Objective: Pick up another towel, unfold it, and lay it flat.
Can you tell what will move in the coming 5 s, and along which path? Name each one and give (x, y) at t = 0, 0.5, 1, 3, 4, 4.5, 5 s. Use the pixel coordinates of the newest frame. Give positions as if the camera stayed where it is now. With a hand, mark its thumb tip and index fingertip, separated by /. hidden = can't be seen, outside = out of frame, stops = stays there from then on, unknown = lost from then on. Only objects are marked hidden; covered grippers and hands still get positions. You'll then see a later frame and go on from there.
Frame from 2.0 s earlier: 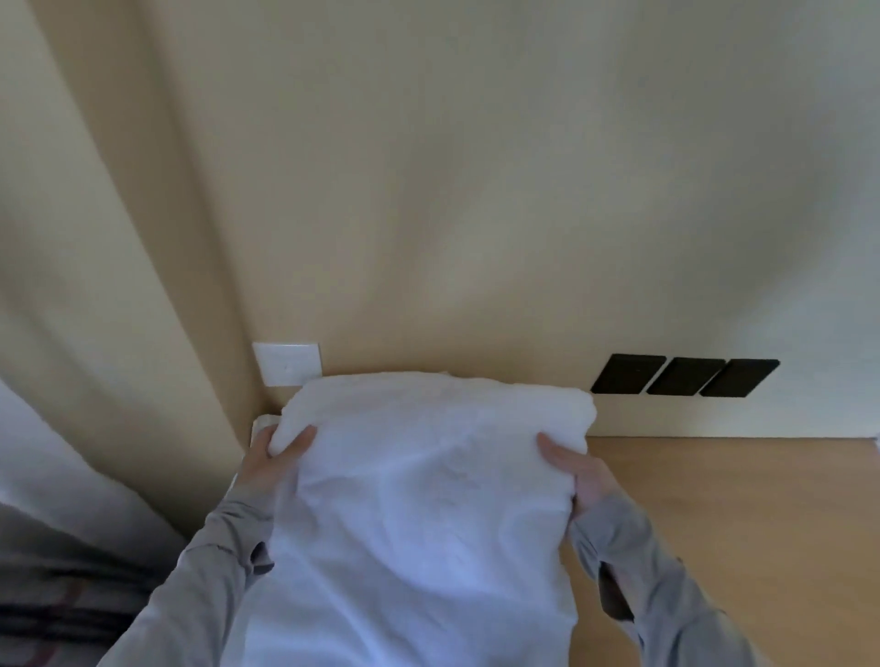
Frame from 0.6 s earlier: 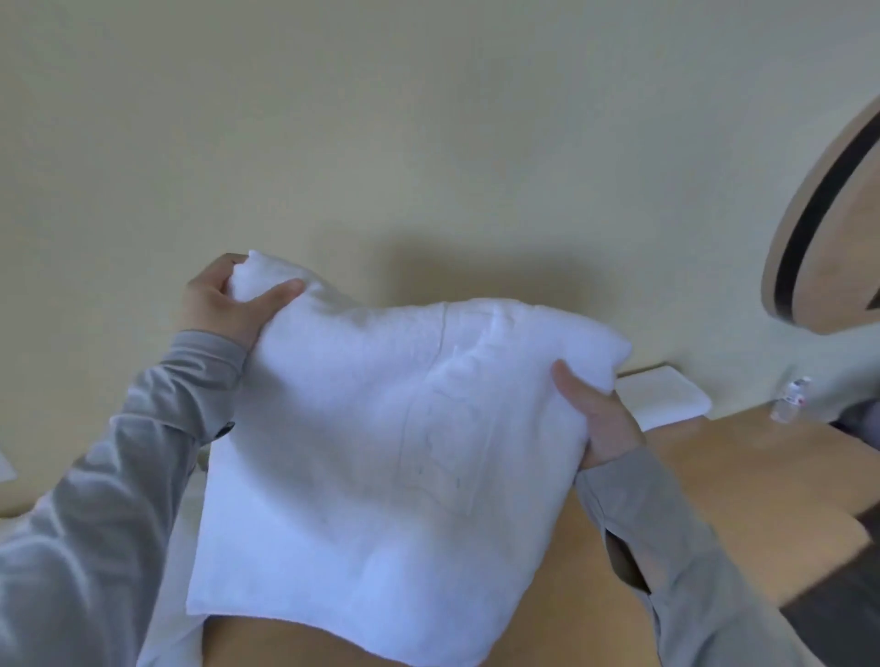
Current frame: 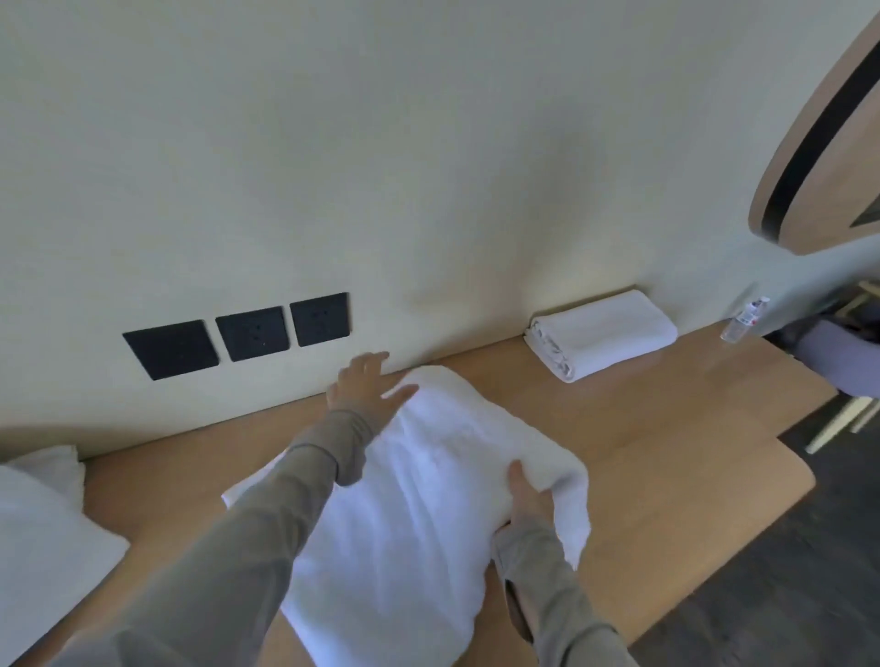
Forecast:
white towel with embossed hotel logo: (413, 509) (431, 496) (449, 513) (482, 504) (318, 565) (302, 524) (337, 559)
left hand: (413, 381)/(382, 348) (476, 598)/(415, 540) (460, 601)/(497, 630) outside outside (242, 654)/(201, 658) outside
right hand: (510, 453)/(516, 467) (597, 446)/(544, 448) (576, 454)/(573, 459) (565, 513)/(564, 496) (215, 486)/(212, 477) (213, 438)/(219, 437) (217, 487)/(232, 468)

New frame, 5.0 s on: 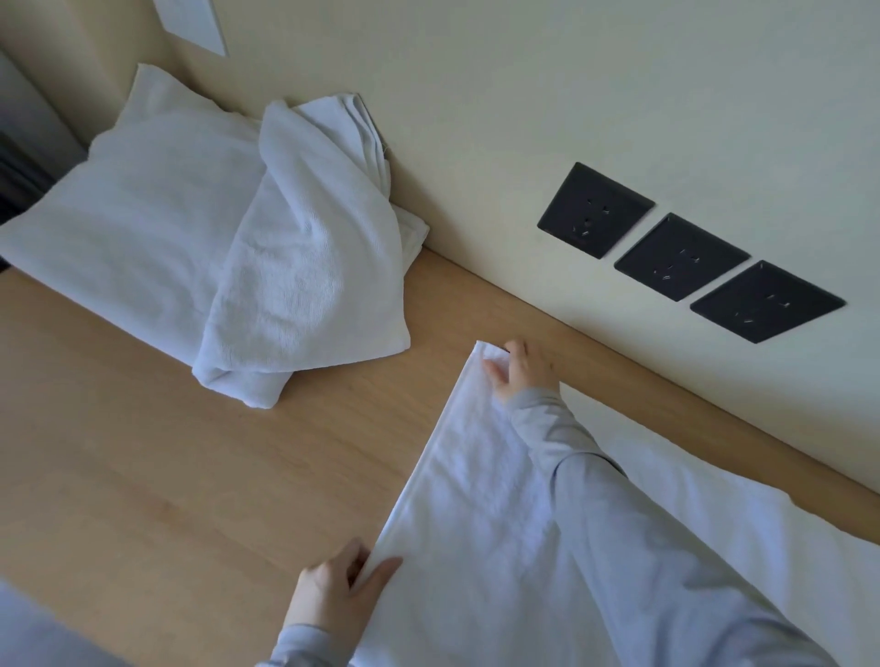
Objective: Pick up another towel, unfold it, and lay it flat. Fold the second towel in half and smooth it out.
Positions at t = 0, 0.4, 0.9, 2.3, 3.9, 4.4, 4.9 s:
white towel with embossed hotel logo: (550, 550) (546, 545) (639, 561) (683, 611) hidden hidden hidden
left hand: (398, 557)/(370, 577) (367, 542)/(346, 563) (447, 545)/(429, 501) (397, 485)/(348, 503) unknown
right hand: (490, 360)/(508, 354) (485, 348)/(508, 352) (438, 456)/(422, 424) outside/(648, 656) unknown

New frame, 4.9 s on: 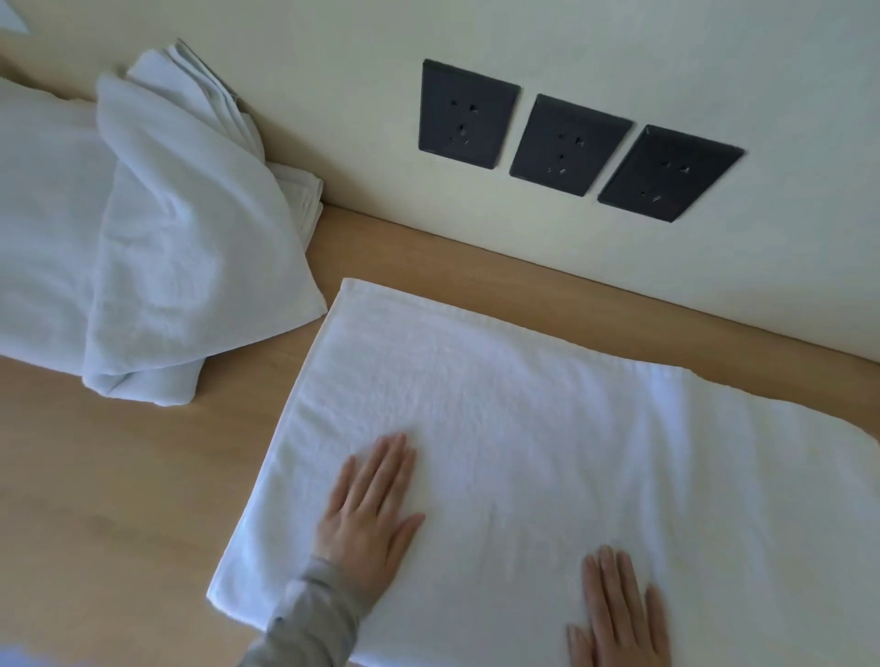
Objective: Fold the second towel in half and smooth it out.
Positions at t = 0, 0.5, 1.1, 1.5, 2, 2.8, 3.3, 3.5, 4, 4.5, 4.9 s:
white towel with embossed hotel logo: hidden (568, 502) (574, 502) (592, 503) (566, 519) (618, 531) (581, 516) (600, 516) (625, 508) (637, 508) (619, 500)

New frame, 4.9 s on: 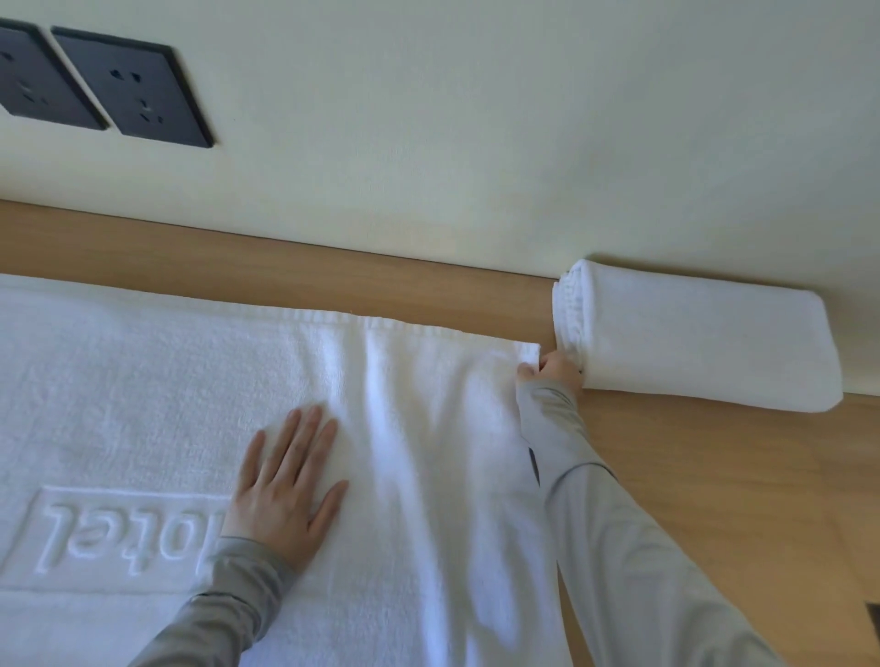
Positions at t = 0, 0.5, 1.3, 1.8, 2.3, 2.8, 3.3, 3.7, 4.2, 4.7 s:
white towel with embossed hotel logo: (206, 454) (212, 452) (210, 451) (195, 460) (205, 454) (188, 467) (191, 475) (190, 481) (201, 478) (274, 394)
left hand: (342, 470)/(326, 424) (340, 470)/(326, 423) (339, 471)/(328, 425) (335, 473)/(323, 426) (319, 496)/(314, 453) (306, 499)/(303, 450) (306, 503)/(298, 461) (308, 507)/(298, 465) (365, 457)/(357, 424) (462, 373)/(477, 322)
right hand: (529, 364)/(537, 369) (519, 352)/(525, 352) (536, 339)/(545, 352) (399, 488)/(388, 467) (480, 420)/(478, 412) (519, 392)/(542, 375) (536, 411)/(550, 369) (492, 615)/(504, 568) (530, 579)/(527, 614) (527, 597)/(531, 623)

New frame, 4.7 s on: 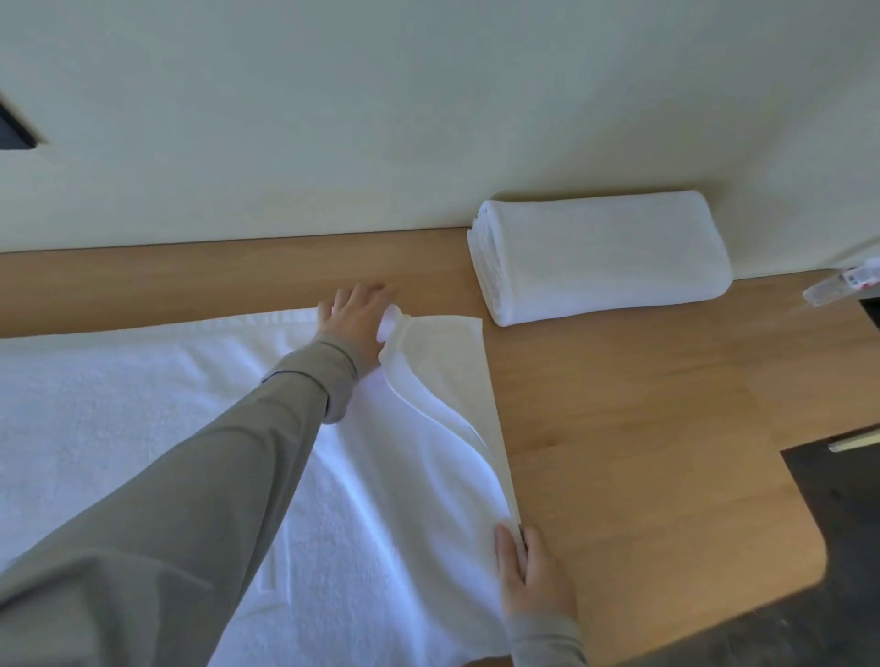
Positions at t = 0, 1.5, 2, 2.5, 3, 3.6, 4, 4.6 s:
white towel with embossed hotel logo: (193, 406) (180, 501) (109, 528) (102, 525) (98, 529) (110, 531) (107, 522) (102, 528)
left hand: (393, 338)/(397, 284) (347, 379)/(311, 335) (258, 479)/(224, 429) stops
right hand: (499, 527)/(506, 549) (505, 550)/(515, 562) (521, 545)/(538, 556) (529, 522)/(538, 534) (287, 534)/(277, 480) (253, 512)/(254, 452) (444, 331)/(465, 294) (469, 442)/(480, 395)

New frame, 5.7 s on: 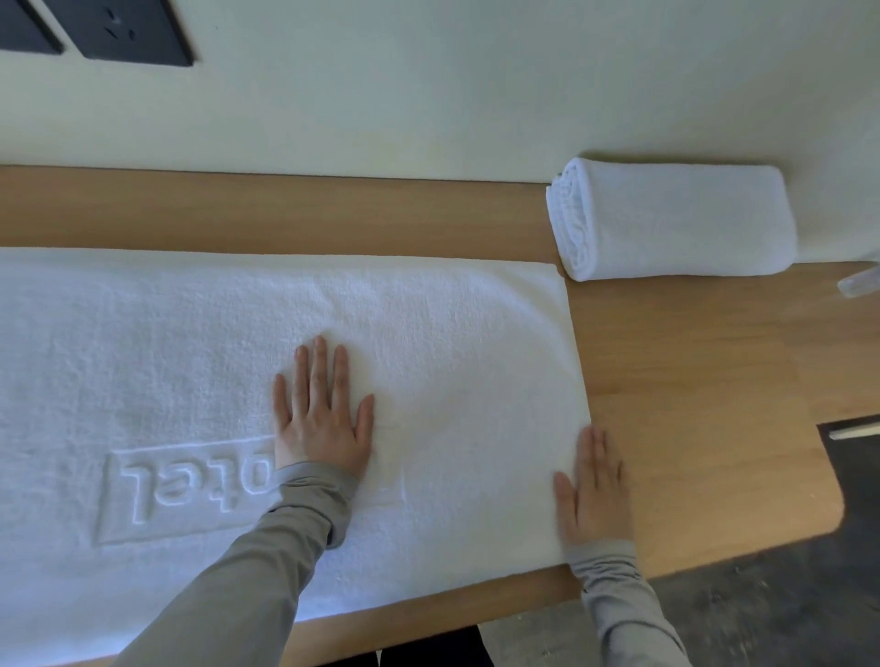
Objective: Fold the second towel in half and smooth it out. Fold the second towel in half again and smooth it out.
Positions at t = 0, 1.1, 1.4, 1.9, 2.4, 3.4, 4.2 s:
white towel with embossed hotel logo: (247, 419) (287, 416) (306, 433) (320, 433) (352, 448) outside outside
left hand: (364, 395)/(333, 349) (449, 467)/(388, 460) (495, 532)/(449, 600) (570, 509)/(560, 526) (527, 550)/(518, 564) outside outside
right hand: (555, 468)/(584, 429) (518, 296)/(519, 255) (507, 287)/(515, 263) (520, 283)/(522, 244) (532, 234)/(521, 211) outside outside

